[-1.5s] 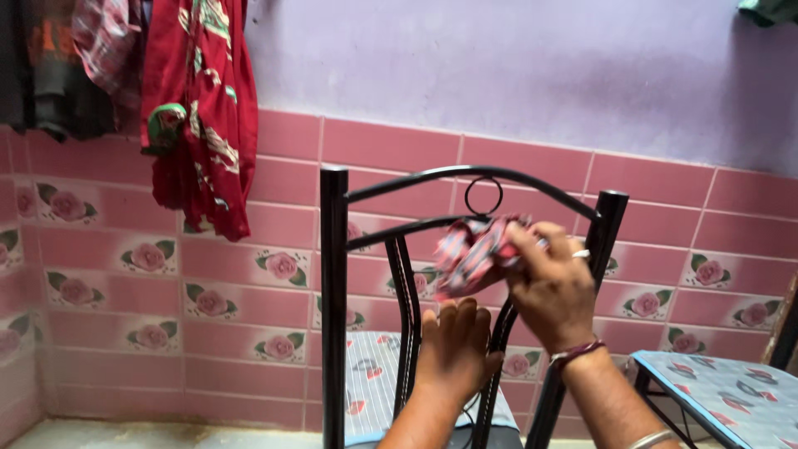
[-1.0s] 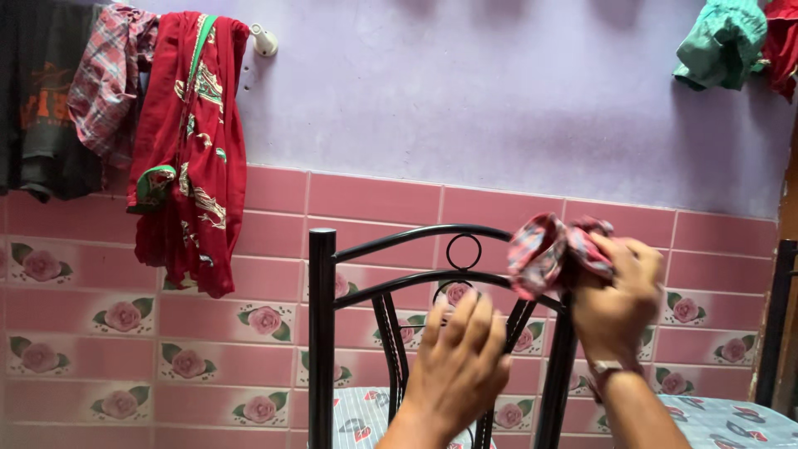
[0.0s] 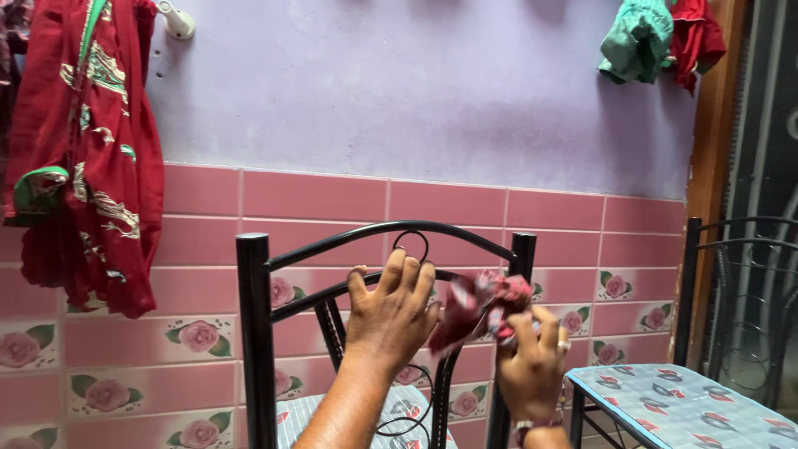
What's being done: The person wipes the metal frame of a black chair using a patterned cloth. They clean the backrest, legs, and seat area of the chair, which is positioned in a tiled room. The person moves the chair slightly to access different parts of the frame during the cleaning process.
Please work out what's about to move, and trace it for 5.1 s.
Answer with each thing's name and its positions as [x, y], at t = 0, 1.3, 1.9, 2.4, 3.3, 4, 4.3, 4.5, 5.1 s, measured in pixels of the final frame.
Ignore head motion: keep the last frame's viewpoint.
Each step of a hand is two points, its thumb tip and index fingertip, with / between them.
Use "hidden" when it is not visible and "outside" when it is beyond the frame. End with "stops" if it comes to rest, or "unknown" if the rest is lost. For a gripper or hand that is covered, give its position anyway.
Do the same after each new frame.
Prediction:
red and pink checked cloth: [481, 308] [502, 329] outside [488, 446] outside outside [359, 373] [314, 347] [300, 333]
left hand: [436, 305]/[425, 267] [436, 297]/[425, 264] [432, 293]/[422, 260] [432, 288]/[420, 259] [431, 303]/[425, 259] outside [324, 436]/[330, 422] [311, 405]/[318, 399] [267, 336]/[212, 310]
right hand: [505, 329]/[510, 320] [494, 343]/[534, 312] outside/[488, 448] outside/[480, 443] outside outside [384, 402]/[377, 362] [332, 368]/[319, 333] [324, 333]/[317, 308]

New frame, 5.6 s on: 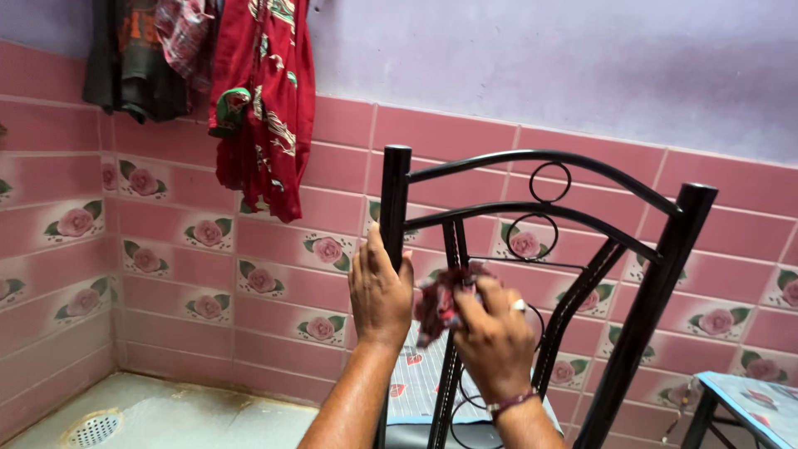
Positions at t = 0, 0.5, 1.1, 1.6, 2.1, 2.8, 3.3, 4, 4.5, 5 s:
red and pink checked cloth: [446, 301] [462, 288] [564, 198] [504, 267] [518, 260] [515, 299] [488, 262] [518, 280] [551, 295] [570, 291]
left hand: [408, 254]/[372, 222] [412, 260]/[377, 225] [415, 265]/[379, 233] [417, 267]/[381, 235] [416, 266]/[382, 234] [492, 264]/[481, 215] [473, 242]/[472, 214] [475, 240]/[469, 214] [474, 242]/[467, 217] [480, 251]/[469, 212]
right hand: [464, 306]/[459, 293] [482, 296]/[480, 267] [577, 198]/[587, 173] [501, 284]/[516, 267] [530, 257]/[538, 231] [533, 317]/[532, 290] [497, 301]/[494, 288] [540, 277]/[557, 252] [575, 265]/[586, 262] [597, 282]/[620, 265]

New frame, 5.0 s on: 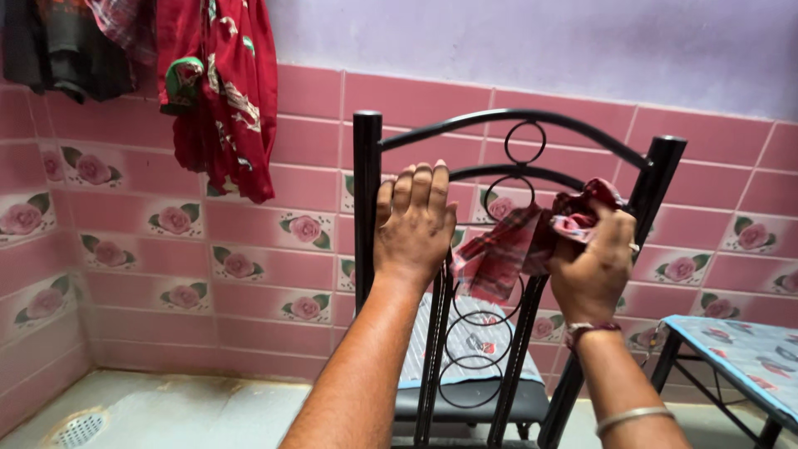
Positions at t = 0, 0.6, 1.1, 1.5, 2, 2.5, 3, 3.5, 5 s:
red and pink checked cloth: [542, 237] [532, 241] [517, 294] [470, 252] [440, 258] [453, 272] [478, 292] [443, 304] [424, 425]
left hand: [453, 203]/[440, 164] [451, 203]/[435, 156] [447, 211]/[431, 165] [428, 285]/[429, 278] [426, 295]/[428, 290] [459, 312]/[430, 239] [464, 335]/[456, 285] [415, 274]/[418, 274] [411, 395]/[409, 391]
right hand: [568, 226]/[590, 206] [567, 210]/[576, 205] [556, 262]/[563, 246] [479, 238]/[479, 214] [430, 280]/[424, 260] [447, 272]/[448, 261] [498, 255]/[501, 245] [461, 318]/[448, 274] [439, 435]/[431, 402]

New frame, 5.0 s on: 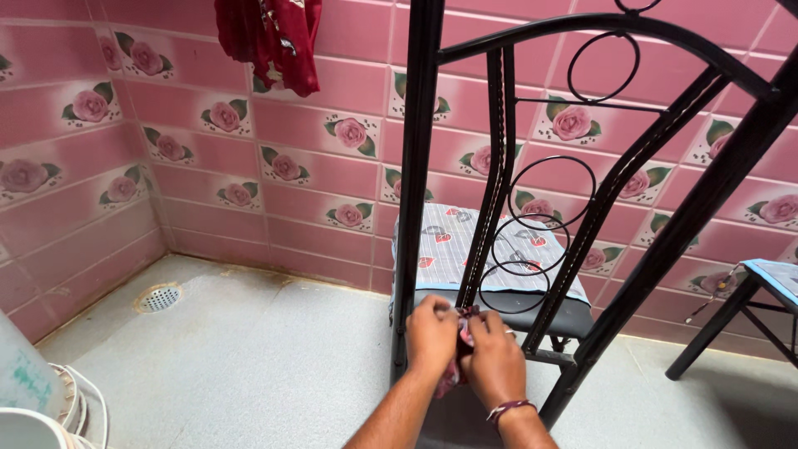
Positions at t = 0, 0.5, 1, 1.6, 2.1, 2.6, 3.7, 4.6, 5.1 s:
red and pink checked cloth: [460, 339] [542, 189] [508, 203] [541, 194] [521, 233] [526, 265] [665, 178] [583, 284] [566, 299]
left hand: [450, 310]/[448, 306] [498, 188]/[488, 190] [478, 199]/[483, 197] [482, 197]/[482, 197] [486, 194]/[479, 201] [484, 200]/[484, 196] [499, 191]/[467, 175] [493, 191]/[485, 198] [492, 191]/[484, 199]
right hand: [474, 350]/[470, 320] [569, 174]/[571, 152] [505, 215]/[509, 197] [571, 185]/[567, 150] [519, 248]/[522, 232] [513, 289]/[526, 270] [660, 180]/[708, 160] [592, 281]/[596, 247] [566, 304]/[587, 272]

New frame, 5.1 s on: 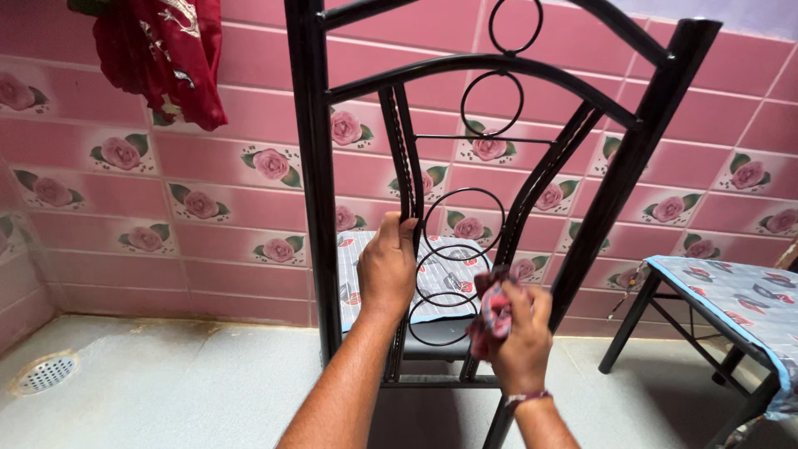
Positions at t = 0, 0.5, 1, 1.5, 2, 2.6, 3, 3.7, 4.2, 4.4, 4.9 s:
red and pink checked cloth: [491, 314] [442, 308] [440, 342] [432, 375] [410, 376] [355, 383] [354, 392] [397, 396] [444, 387] [478, 378] [478, 384]
left hand: [411, 219]/[405, 226] [408, 217]/[401, 223] [401, 277]/[393, 274] [357, 365]/[351, 390] [342, 358]/[322, 357] [344, 361]/[327, 359] [345, 364]/[327, 362] [342, 361]/[322, 360] stops
right hand: [492, 319]/[507, 287] [441, 321]/[450, 286] [449, 366]/[443, 321] [433, 394]/[430, 359] [424, 402]/[411, 367] [367, 403]/[364, 369] [373, 404]/[370, 368] [419, 407]/[413, 369] [462, 403]/[465, 379] [490, 391]/[490, 359] [495, 384]/[498, 367]

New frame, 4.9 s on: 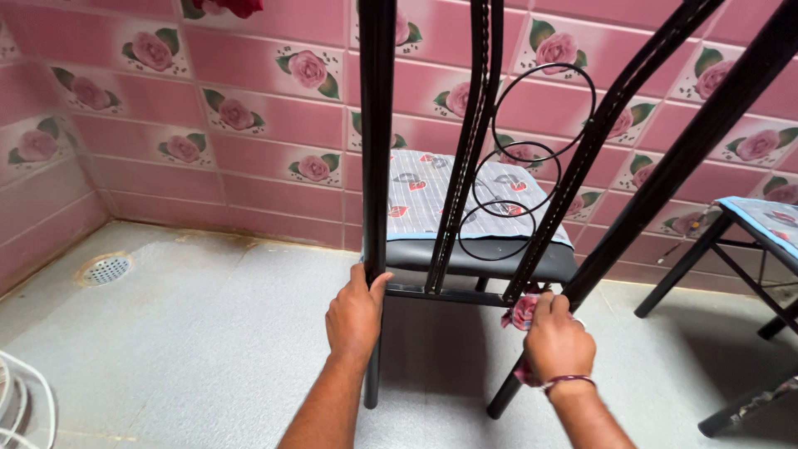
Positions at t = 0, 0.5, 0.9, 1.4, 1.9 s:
red and pink checked cloth: [524, 316] [465, 305] [419, 325] [397, 315] [443, 365]
left hand: [388, 272]/[366, 273] [388, 274]/[365, 273] [385, 272]/[361, 272] [389, 278]/[366, 275] [411, 397]/[391, 368]
right hand: [543, 317]/[548, 301] [479, 318]/[483, 288] [436, 332]/[432, 308] [420, 322]/[417, 290] [459, 362]/[457, 343]

